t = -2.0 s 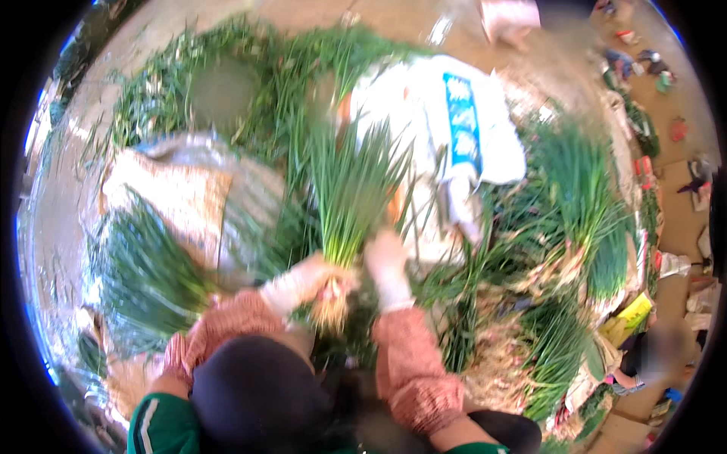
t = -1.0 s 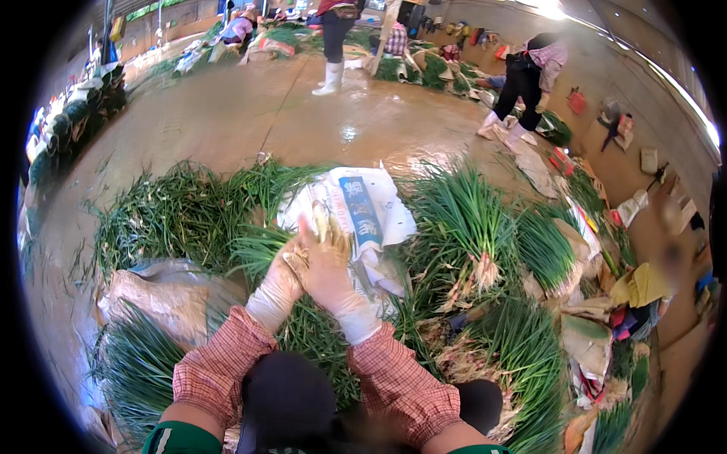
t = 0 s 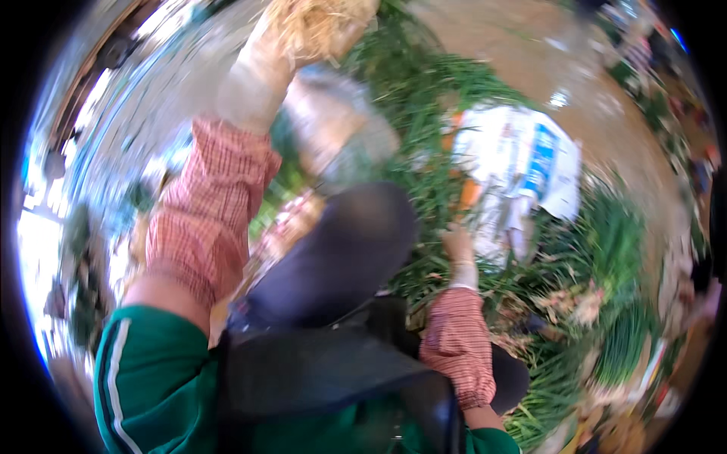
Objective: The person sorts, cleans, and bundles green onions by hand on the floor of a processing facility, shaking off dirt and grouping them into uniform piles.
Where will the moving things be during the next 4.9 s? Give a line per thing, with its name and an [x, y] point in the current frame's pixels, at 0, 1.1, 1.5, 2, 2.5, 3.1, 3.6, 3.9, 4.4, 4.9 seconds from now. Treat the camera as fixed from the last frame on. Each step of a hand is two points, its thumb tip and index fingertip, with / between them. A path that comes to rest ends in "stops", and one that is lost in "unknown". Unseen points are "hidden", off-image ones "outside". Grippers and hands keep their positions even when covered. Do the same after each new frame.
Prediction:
heap of loose green onion leaves: [429, 227] [429, 227] [429, 227] [429, 227] [429, 227] [422, 155] [389, 41] hidden hidden hidden
left hand: outside [263, 211]/[236, 229] [248, 225]/[243, 225] [288, 233]/[287, 239] [376, 227]/[377, 240] [384, 233]/[406, 223] [362, 26]/[375, 6] [340, 70]/[348, 65] [318, 162]/[321, 158] [259, 176]/[257, 172]
right hand: [440, 232]/[445, 231] [443, 287]/[449, 290] [411, 278]/[417, 279] [481, 295]/[492, 307] [491, 261]/[515, 277] [412, 215]/[424, 223] [397, 1]/[418, 8] [481, 190]/[483, 188] [383, 404]/[401, 401] [427, 383]/[431, 380]

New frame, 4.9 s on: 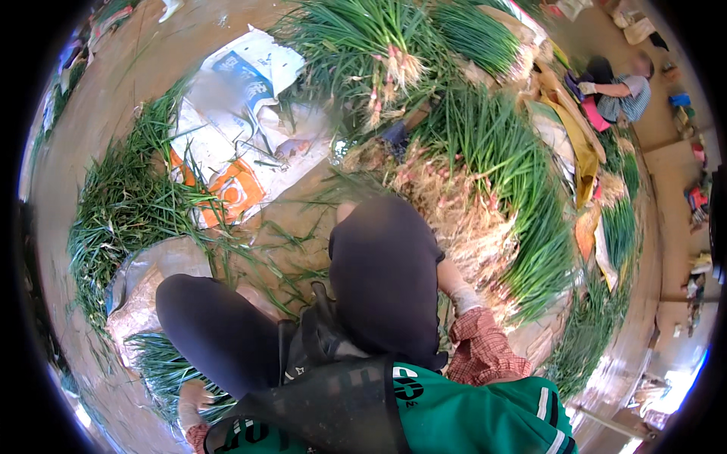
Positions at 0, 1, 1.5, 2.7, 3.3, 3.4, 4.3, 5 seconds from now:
bunch of green onions with pink bulbs: [381, 34] [378, 36] [383, 39] [305, 84] [309, 105] [309, 102] [281, 126] [283, 104]
left hand: [196, 375]/[193, 376] [367, 72]/[373, 74] [372, 64]/[379, 63] [323, 94]/[329, 85] [327, 140]/[332, 142] [329, 133]/[334, 134] [310, 129]/[319, 126] [308, 124]/[317, 128]
right hand: [425, 267]/[426, 260] [386, 59]/[402, 56] [400, 61]/[400, 52] [375, 61]/[379, 61] [336, 101]/[341, 108] [354, 87]/[356, 94] [317, 123]/[315, 121] [402, 86]/[397, 88]

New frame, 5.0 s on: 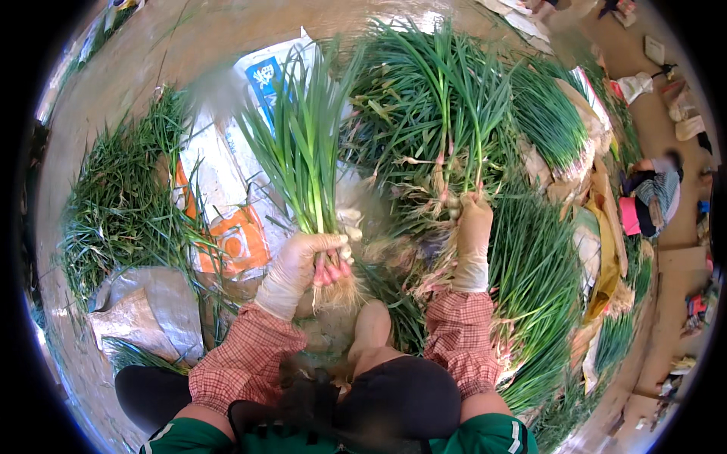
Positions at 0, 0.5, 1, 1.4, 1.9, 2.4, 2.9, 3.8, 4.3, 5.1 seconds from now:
bunch of green onions with pink bulbs: [314, 187] [356, 187] [250, 185] [258, 170] [252, 200] [220, 205] [172, 301] [154, 340] [176, 340] [156, 362]
left hand: [340, 234]/[350, 234] [376, 233]/[389, 229] [292, 234]/[304, 242] [287, 245]/[288, 238] [266, 241]/[279, 238] [239, 233]/[258, 243] [193, 311]/[201, 311] [177, 355]/[195, 362] [191, 329]/[206, 327] [181, 368]/[188, 360]
right hand: [466, 192]/[460, 190] [473, 180]/[466, 181] [430, 193]/[437, 199] [437, 190]/[449, 196] [462, 138]/[465, 137] [372, 154]/[370, 143] [223, 257]/[233, 225] [298, 317]/[301, 280] [204, 374]/[197, 357] [208, 413]/[179, 379]

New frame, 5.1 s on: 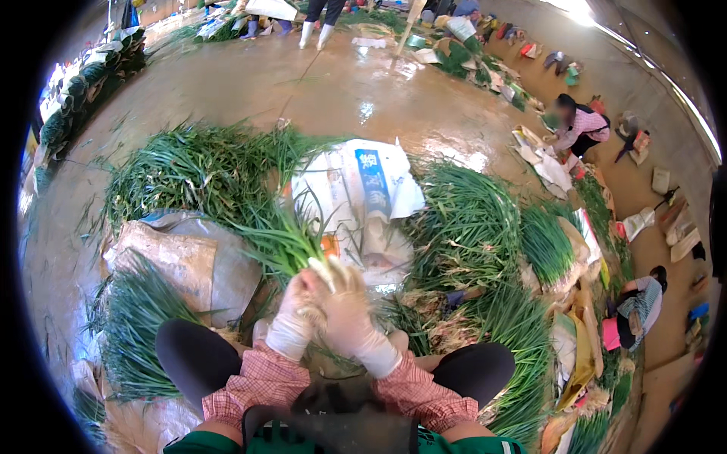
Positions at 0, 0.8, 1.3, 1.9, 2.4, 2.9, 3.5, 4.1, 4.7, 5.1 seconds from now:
bunch of green onions with pink bulbs: [298, 252] [255, 201] [68, 356] hidden [98, 391] [122, 358] [165, 352] hidden hidden hidden
large bundle of cleaned green onions: [136, 323] [136, 323] [136, 323] [136, 323] [136, 323] [136, 323] [136, 323] [153, 353] [160, 353] [158, 351]
left hand: [314, 265]/[329, 260] [297, 181]/[299, 174] unknown
right hand: [303, 308]/[307, 271] [395, 303]/[395, 290] [361, 321]/[361, 317] [346, 298]/[345, 293] [307, 277]/[305, 272] [211, 284]/[214, 279] [187, 355]/[185, 341] [174, 338]/[184, 313] [210, 316]/[211, 314] [205, 312]/[207, 307]

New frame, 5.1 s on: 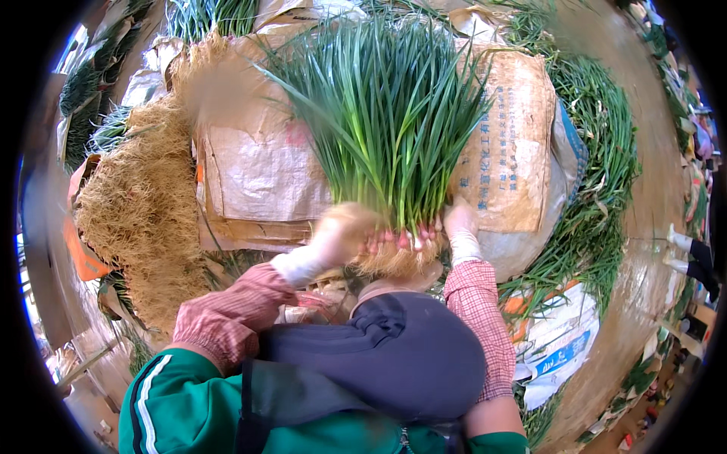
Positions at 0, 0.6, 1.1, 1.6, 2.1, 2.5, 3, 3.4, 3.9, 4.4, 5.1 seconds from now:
large bundle of cleaned green onions: [389, 142] [389, 142] [389, 142] [389, 142] [389, 142] [390, 144] [355, 163] [259, 142] [171, 95] [162, 61] [186, 80]
beige woven sack: [375, 142] [375, 142] [350, 134] [340, 137] [324, 131] [351, 97] [338, 89] [201, 28] [135, 12] [123, 42] [165, 53]
left hand: [360, 225]/[379, 223] [442, 224]/[449, 204] [266, 235]/[266, 223] [233, 179]/[226, 177] [238, 179]/[238, 159] [413, 161]/[406, 160] [328, 63]/[332, 55] unknown
right hand: [450, 205]/[455, 203] [581, 265]/[585, 266] [527, 212]/[539, 196] [526, 228]/[535, 208] [506, 219]/[509, 191] [409, 210]/[403, 190] [537, 305]/[539, 292] [584, 334]/[584, 323] [583, 324]/[583, 318] [582, 269]/[581, 263] [549, 262]/[551, 256]

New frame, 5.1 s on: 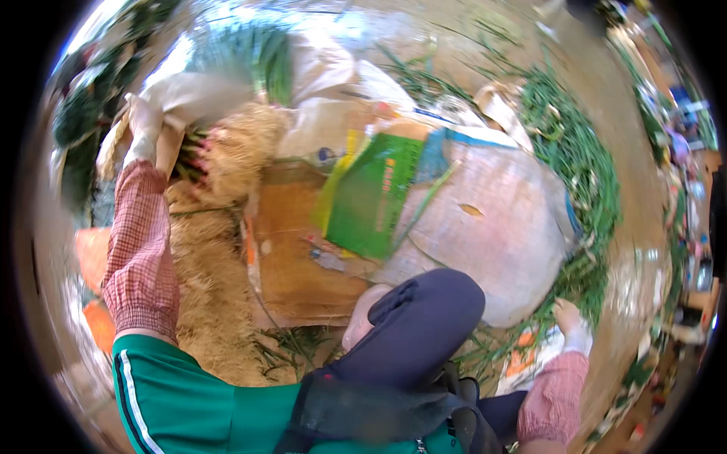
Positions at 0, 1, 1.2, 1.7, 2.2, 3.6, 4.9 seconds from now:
beige woven sack: [176, 108] [158, 128] [158, 128] [158, 128] [158, 128] [158, 128] hidden
white sack with blue label: [555, 347] [555, 347] [555, 347] [554, 354] [603, 330] [430, 206] [435, 212]
left hand: [139, 102]/[128, 90] [351, 213]/[362, 181] [444, 243]/[465, 219] [543, 316]/[553, 308] [600, 347]/[601, 326] [306, 225]/[313, 219] [491, 242]/[496, 219]
right hand: [547, 301]/[547, 295] [558, 436]/[559, 431] [529, 419]/[529, 414] [537, 379]/[535, 371] [572, 342]/[581, 335] unknown

